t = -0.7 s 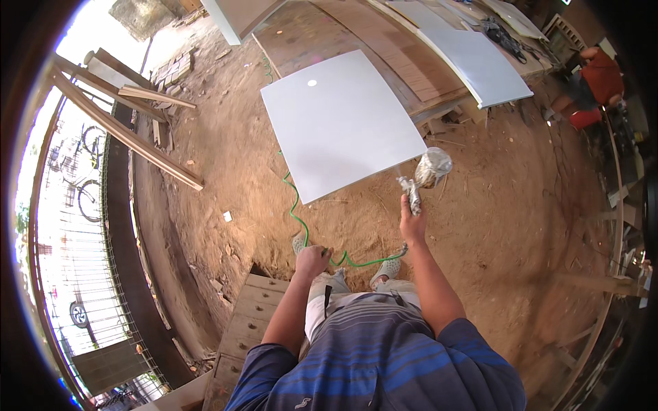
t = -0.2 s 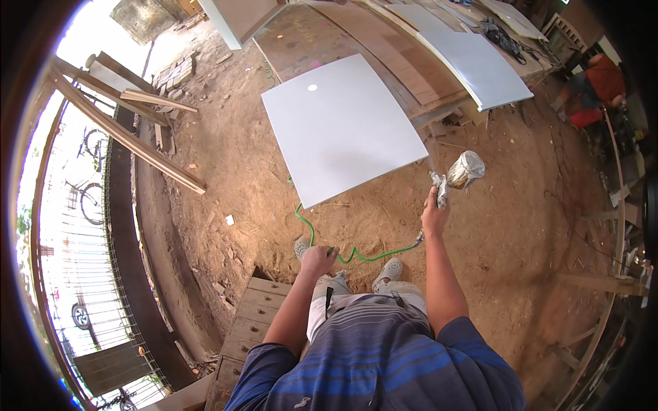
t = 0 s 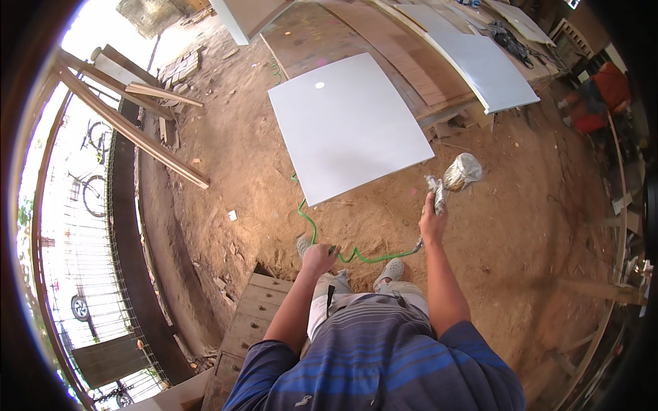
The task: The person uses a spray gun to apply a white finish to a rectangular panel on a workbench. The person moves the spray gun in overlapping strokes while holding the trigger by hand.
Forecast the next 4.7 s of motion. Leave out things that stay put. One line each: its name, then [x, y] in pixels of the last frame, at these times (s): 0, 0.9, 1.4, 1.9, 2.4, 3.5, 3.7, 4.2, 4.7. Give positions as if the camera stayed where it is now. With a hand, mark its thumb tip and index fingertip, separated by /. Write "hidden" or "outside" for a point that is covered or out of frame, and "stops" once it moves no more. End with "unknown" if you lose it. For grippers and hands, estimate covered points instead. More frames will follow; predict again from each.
spray gun with metal paint cup: [452, 181] [350, 215] [357, 216] [373, 207] [442, 184] [335, 156] [294, 135] [258, 93] [257, 59]
green coiled air hose: [314, 228] [293, 225] [294, 225] [295, 219] [312, 224] [261, 188] [237, 173] [230, 139] [229, 104]
left hand: [340, 248]/[330, 256] [325, 261]/[319, 265] [327, 262]/[321, 266] [328, 257]/[320, 262] [337, 246]/[327, 253] [288, 219]/[284, 225] [260, 200]/[258, 208] [244, 161]/[242, 169] [239, 120]/[238, 125]
right hand: [428, 195]/[426, 196] [346, 247]/[346, 227] [350, 246]/[351, 226] [361, 236]/[365, 220] [420, 197]/[425, 190] [311, 183]/[314, 186] [271, 163]/[275, 167] [239, 120]/[248, 111] [233, 77]/[243, 72]

